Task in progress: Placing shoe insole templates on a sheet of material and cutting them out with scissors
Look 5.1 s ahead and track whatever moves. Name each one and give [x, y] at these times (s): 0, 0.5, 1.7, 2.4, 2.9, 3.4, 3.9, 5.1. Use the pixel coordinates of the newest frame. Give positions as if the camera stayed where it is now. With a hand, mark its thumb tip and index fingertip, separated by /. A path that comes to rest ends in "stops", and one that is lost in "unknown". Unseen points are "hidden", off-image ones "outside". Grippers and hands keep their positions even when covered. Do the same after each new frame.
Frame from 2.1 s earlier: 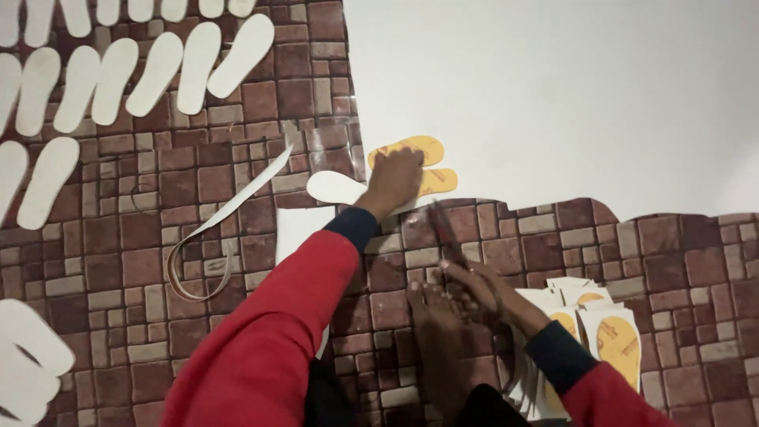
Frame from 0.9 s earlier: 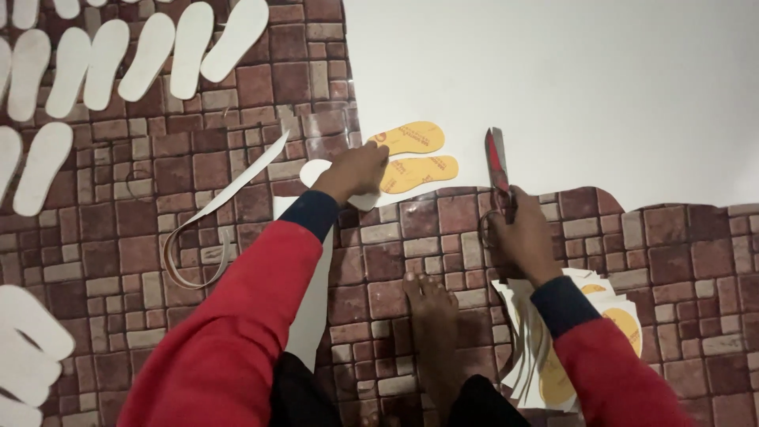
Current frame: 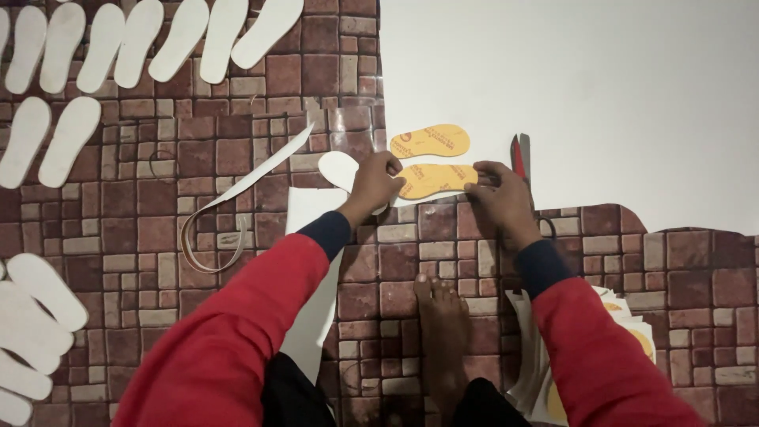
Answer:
red-bladed scissors: [525, 192] [525, 192] [525, 192] [525, 194] [497, 249] [493, 220] [495, 214] [500, 162]
left hand: [402, 182]/[400, 170] [401, 182]/[397, 173] [401, 181]/[398, 171] [466, 192]/[467, 180] [452, 183]/[459, 168] [458, 195]/[460, 162] [450, 185]/[461, 159] [448, 193]/[463, 157]
right hand: [465, 189]/[475, 166] [466, 190]/[468, 172] [465, 189]/[467, 172] [517, 229]/[534, 189] [481, 249]/[478, 272] [483, 212]/[477, 243] [486, 203]/[478, 236] [498, 164]/[492, 194]

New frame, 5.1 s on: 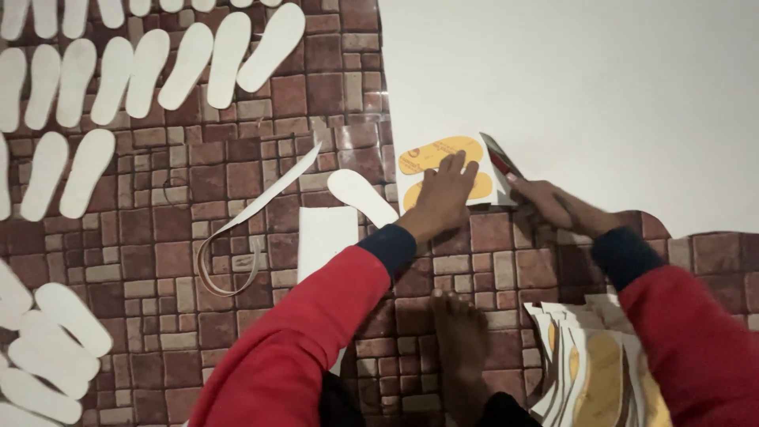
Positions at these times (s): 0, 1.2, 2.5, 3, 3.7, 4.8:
red-bladed scissors: [512, 173] [516, 139] [456, 167] [506, 176] [496, 208] [467, 241]
yellow and white insole template: [447, 192] [451, 207] [437, 229] [437, 194] [444, 175] [433, 174]
yellow and white insole template: [440, 154] [447, 167] [450, 193] [475, 179] [475, 165] [473, 171]
left hand: [460, 206]/[473, 169] [454, 221]/[482, 188] [446, 248]/[469, 227] [459, 238]/[479, 224] [463, 193]/[441, 185] [447, 188]/[436, 183]
right hand: [511, 177]/[505, 205] [511, 163]/[540, 146] [446, 184]/[479, 185] [480, 190]/[491, 203] [459, 210]/[485, 187] [443, 229]/[441, 252]

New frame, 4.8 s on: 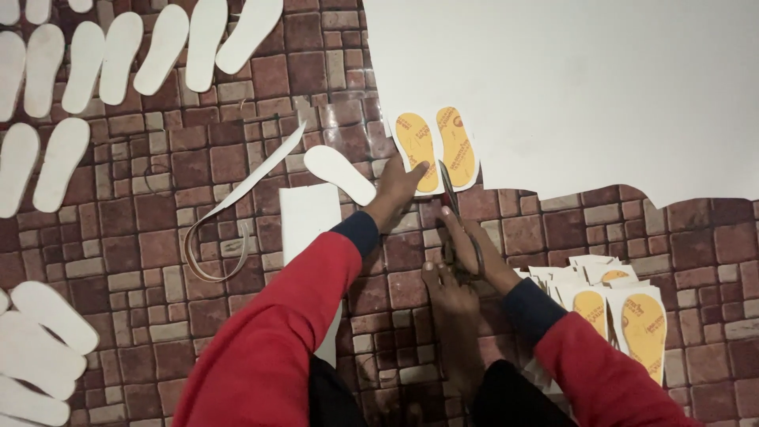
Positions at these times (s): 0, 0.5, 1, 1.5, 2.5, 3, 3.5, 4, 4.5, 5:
red-bladed scissors: [455, 211] [451, 196] [453, 184] [454, 172] [483, 183] [475, 180] [485, 167] [483, 199] [475, 190] [461, 258]
yellow and white insole template: [417, 152] [417, 156] [417, 162] [419, 176] [456, 176] [450, 209] [437, 210] stops
yellow and white insole template: [457, 146] [456, 151] [459, 156] [462, 160] [452, 158] [447, 158] [463, 215] [463, 215] [463, 215] hidden
yellow and white insole template: [340, 174] [340, 174] [340, 174] [340, 174] [340, 174] [335, 173] [377, 169] [437, 128] [436, 122] [450, 131]
left hand: [433, 164]/[421, 162] [434, 165]/[426, 164] [436, 172]/[428, 171] [437, 187]/[428, 185] [470, 188]/[445, 166] [360, 180]/[369, 164] [398, 180]/[381, 165] [434, 125]/[438, 115] [433, 117]/[424, 111] [430, 130]/[405, 111]
right hand: [431, 200]/[430, 226] [431, 179]/[425, 219] [422, 175]/[429, 195] [427, 166]/[433, 194] [466, 186]/[475, 196] [483, 206]/[481, 181] [485, 196]/[495, 167] [460, 134]/[474, 119] [470, 196]/[479, 168] [484, 151]/[503, 130]

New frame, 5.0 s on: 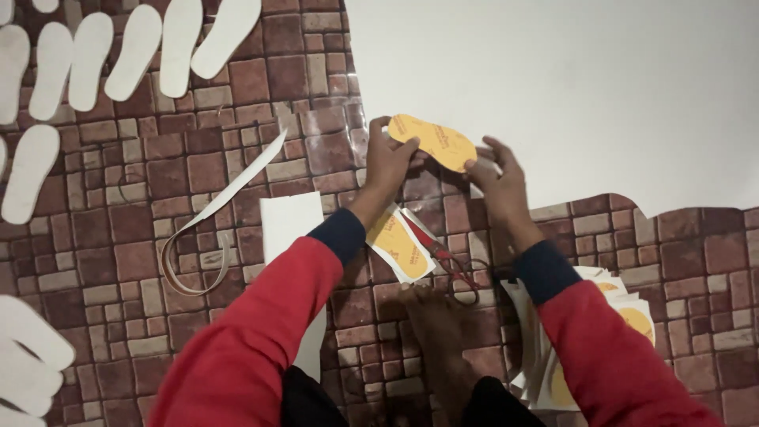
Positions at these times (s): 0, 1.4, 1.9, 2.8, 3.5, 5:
yellow and white insole template: [433, 142] [526, 180] stops
left hand: [414, 139]/[389, 118] [478, 181]/[472, 175] [473, 180]/[472, 175] [472, 178]/[470, 173] [472, 177]/[471, 173] [478, 185]/[469, 186]
right hand: [469, 161]/[490, 138] [548, 201]/[551, 183] [546, 200]/[548, 184] [550, 202]/[551, 183] [549, 200]/[551, 182] [465, 285]/[456, 250]

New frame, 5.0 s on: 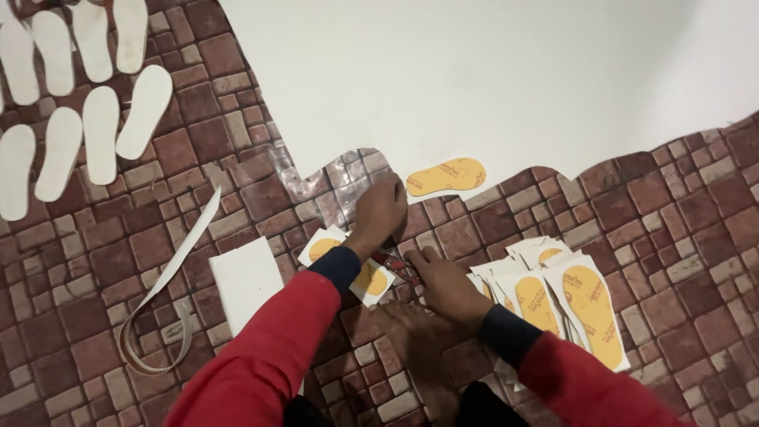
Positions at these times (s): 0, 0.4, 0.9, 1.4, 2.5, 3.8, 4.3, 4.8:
red-bladed scissors: [401, 266] [448, 250] [544, 229] [529, 230] [516, 207] [528, 156] [524, 158] [521, 163]
left hand: [407, 191]/[401, 194] [418, 150]/[414, 149] [475, 201]/[473, 190] [476, 191]/[472, 190] [478, 197]/[475, 184] [466, 200]/[477, 192] [468, 196]/[477, 190] [479, 192]/[473, 192]
right hand: [423, 288]/[406, 257] [436, 274]/[448, 255] [539, 206]/[525, 240] [530, 212]/[518, 243] [509, 187]/[508, 222] [520, 172]/[535, 192] [519, 156]/[515, 186] [515, 150]/[516, 185]

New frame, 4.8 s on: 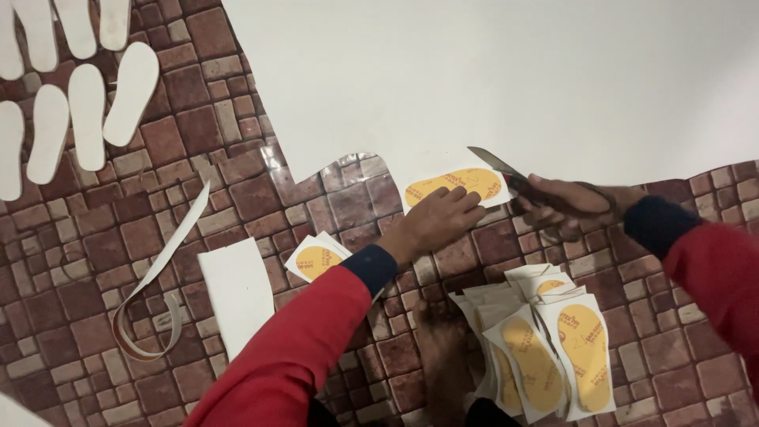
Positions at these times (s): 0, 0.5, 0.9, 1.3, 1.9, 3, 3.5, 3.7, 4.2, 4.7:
red-bladed scissors: [531, 190] [532, 170] [514, 168] [514, 166] [497, 174] [431, 184] [420, 177] stops
yellow and white insole template: [453, 187] [452, 190] [453, 192] [450, 199] [452, 201] [375, 225] [370, 244] [407, 250] [394, 267] [335, 273]
left hand: [480, 217]/[474, 215] [465, 216]/[474, 221] [469, 219]/[474, 225] [467, 229]/[473, 231] [464, 237]/[472, 237] [401, 274]/[398, 265] [399, 287]/[398, 278] [419, 257]/[417, 239] [385, 257]/[386, 224] [319, 275]/[307, 251]
right hand: [527, 172]/[523, 209] [521, 196]/[545, 203] [506, 187]/[493, 180] [516, 202]/[515, 191] [489, 209]/[508, 196] [437, 210]/[439, 182] [393, 259]/[405, 255] [436, 272]/[442, 239] [406, 237]/[404, 213] [336, 230]/[352, 193]

